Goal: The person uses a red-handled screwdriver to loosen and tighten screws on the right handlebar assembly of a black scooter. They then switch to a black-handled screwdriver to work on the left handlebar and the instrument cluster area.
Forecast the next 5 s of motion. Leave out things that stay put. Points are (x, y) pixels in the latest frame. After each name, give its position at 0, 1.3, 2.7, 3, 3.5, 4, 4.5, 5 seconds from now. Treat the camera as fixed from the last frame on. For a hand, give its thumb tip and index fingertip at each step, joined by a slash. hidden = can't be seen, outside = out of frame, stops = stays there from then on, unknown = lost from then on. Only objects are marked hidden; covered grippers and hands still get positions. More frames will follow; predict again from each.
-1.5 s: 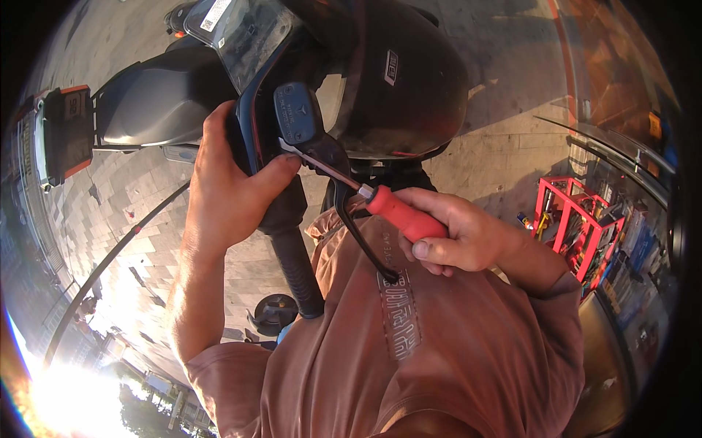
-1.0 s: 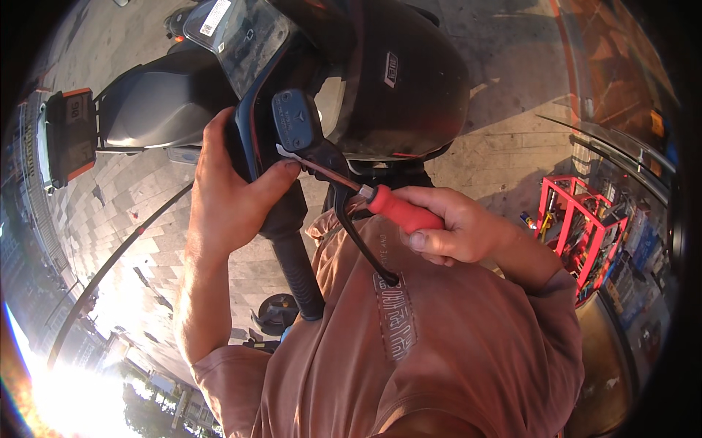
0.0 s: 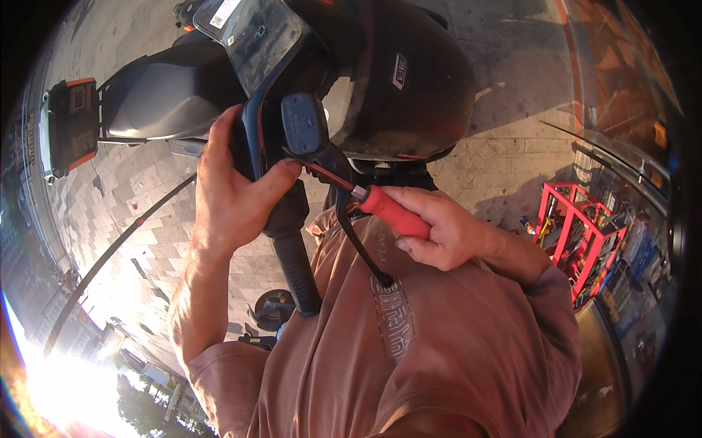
red-handled screwdriver: (372, 199) (371, 197) (369, 198) (371, 196) (367, 197) (367, 198) (367, 197) (367, 213)
right hand: (400, 244)/(376, 191) (398, 246)/(376, 191) (400, 247)/(370, 191) (402, 247)/(374, 190) (402, 244)/(370, 191) (401, 246)/(368, 192) (402, 249)/(374, 191) (394, 265)/(369, 222)

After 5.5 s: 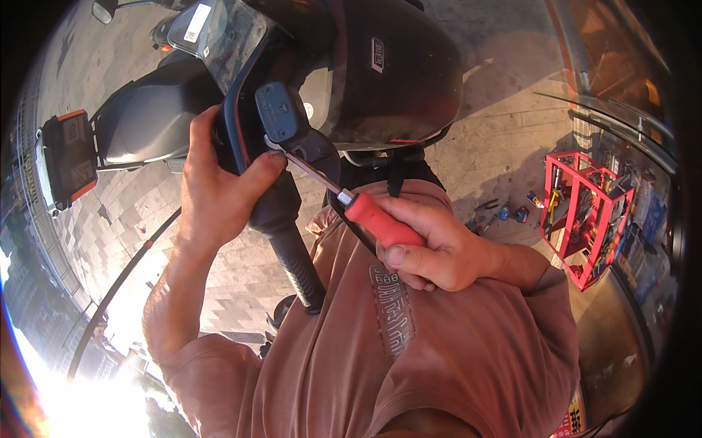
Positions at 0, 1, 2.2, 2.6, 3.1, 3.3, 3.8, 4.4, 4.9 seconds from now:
red-handled screwdriver: (359, 207) (359, 175) (359, 174) (360, 174) (371, 188) (376, 189) (368, 186) (353, 184) (349, 186)
left hand: (276, 156)/(231, 109) (276, 163)/(227, 114) (243, 137)/(222, 116) (244, 141)/(219, 115) (244, 145)/(213, 120) (242, 147)/(211, 120) (239, 146)/(210, 120) (218, 151)/(199, 123) (215, 151)/(197, 124)
right hand: (391, 263)/(361, 226) (402, 215)/(361, 179) (403, 213)/(377, 184) (414, 209)/(394, 192) (426, 222)/(384, 185) (432, 221)/(385, 181) (421, 214)/(389, 199) (407, 219)/(365, 192) (404, 220)/(362, 194)

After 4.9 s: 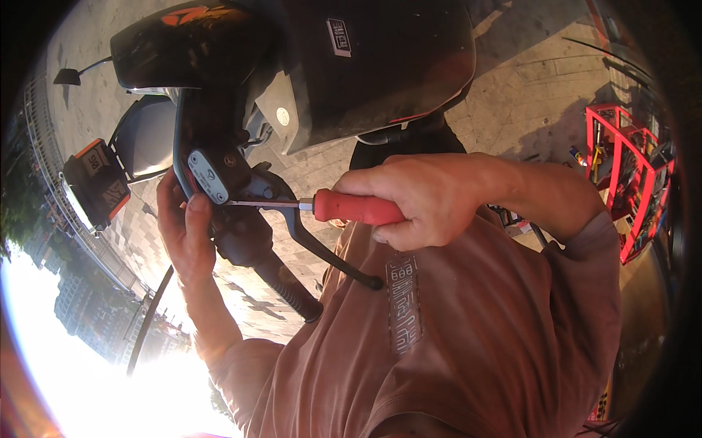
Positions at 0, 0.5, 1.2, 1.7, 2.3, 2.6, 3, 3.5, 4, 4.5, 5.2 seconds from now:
red-handled screwdriver: (324, 205) (326, 207) (321, 208) (318, 210) (325, 209) (340, 203) (359, 190) (349, 188) (352, 196) (352, 206) (343, 214)
left hand: (195, 195)/(180, 164) (193, 195)/(179, 166) (184, 204)/(178, 170) (176, 226)/(199, 196) (191, 217)/(231, 190) (187, 206)/(224, 179) (195, 211)/(225, 180) (208, 212)/(232, 182) (214, 210)/(233, 178) (208, 211)/(231, 178) (212, 221)/(234, 181)
right hand: (386, 236)/(341, 210) (389, 240)/(362, 222) (389, 238)/(337, 214) (386, 240)/(363, 224) (390, 241)/(340, 214) (399, 238)/(352, 212) (412, 232)/(364, 206) (404, 233)/(353, 209) (403, 241)/(361, 211) (395, 245)/(355, 215) (376, 262)/(344, 226)

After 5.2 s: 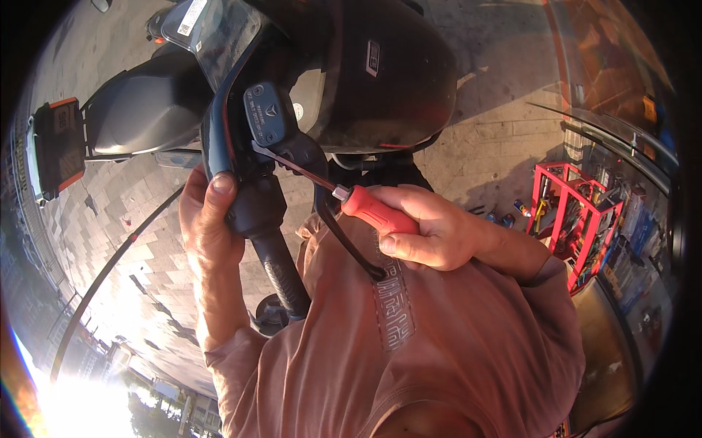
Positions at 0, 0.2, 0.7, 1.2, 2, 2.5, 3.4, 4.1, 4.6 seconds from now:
red-handled screwdriver: (354, 200) (335, 197) (336, 198) (340, 193) (290, 156) (305, 159) (314, 141) (245, 157) hidden
left hand: (215, 180)/(234, 156) (215, 176)/(230, 154) (208, 178)/(228, 155) (202, 174)/(225, 156) (181, 155)/(214, 138) (212, 170)/(212, 153) (351, 194)/(337, 170) (380, 176)/(379, 167) (447, 161)/(443, 155)
right hand: (382, 248)/(351, 214) (367, 247)/(340, 211) (367, 246)/(336, 206) (367, 245)/(338, 204) (359, 235)/(326, 198) (358, 233)/(318, 188) (361, 228)/(326, 191) (484, 175)/(483, 172) (509, 231)/(505, 228)

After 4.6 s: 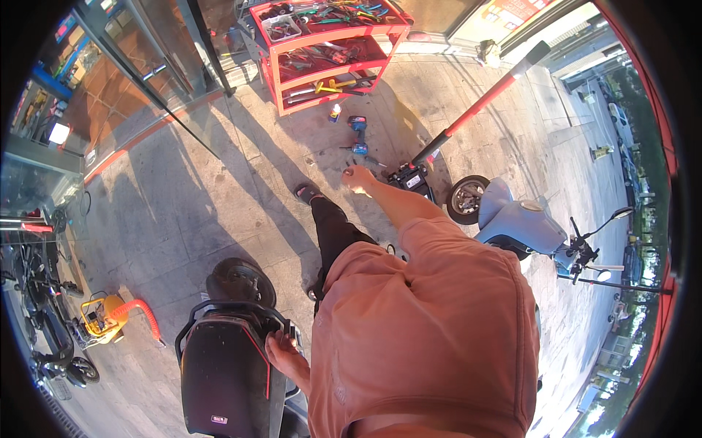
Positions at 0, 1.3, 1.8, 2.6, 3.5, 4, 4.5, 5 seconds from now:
left hand: (269, 339)/(269, 332) (260, 215)/(260, 223) (261, 209)/(260, 218) (246, 191)/(246, 197) (244, 195)/(244, 203) (249, 196)/(248, 204) stops
right hand: (342, 175)/(343, 176) (304, 35)/(304, 35) (278, 40)/(279, 40) (346, 39)/(353, 30) (340, 39)/(341, 29) (335, 41)/(332, 35) (333, 43)/(332, 40) (362, 27)/(363, 26)

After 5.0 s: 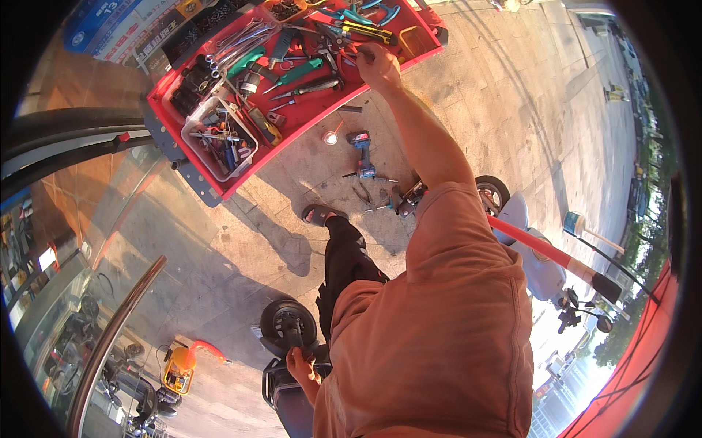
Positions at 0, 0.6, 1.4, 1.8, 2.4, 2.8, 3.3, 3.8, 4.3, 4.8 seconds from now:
black-handled screwdriver with removable shaft: hidden (376, 177) (376, 177) (383, 179) (382, 307) (360, 375) (383, 436) (384, 436) outside outside
metal screwdriver shaft: hidden (390, 181) (390, 181) (393, 180) (373, 319) (352, 415) outside outside outside outside
left hand: (293, 347)/(292, 345) (284, 350)/(284, 348) (322, 320)/(325, 321) (323, 319)/(330, 327) (376, 322)/(370, 315) (366, 404)/(367, 400) (386, 436)/(382, 436) (386, 430)/(382, 430) outside outside
right hand: (356, 55)/(358, 48) (371, 197)/(372, 194) (387, 222)/(390, 218) (382, 175)/(384, 175) (390, 300)/(385, 301) (362, 357)/(356, 353) (384, 423)/(377, 423) (382, 421)/(377, 421) (358, 434)/(357, 433) outside

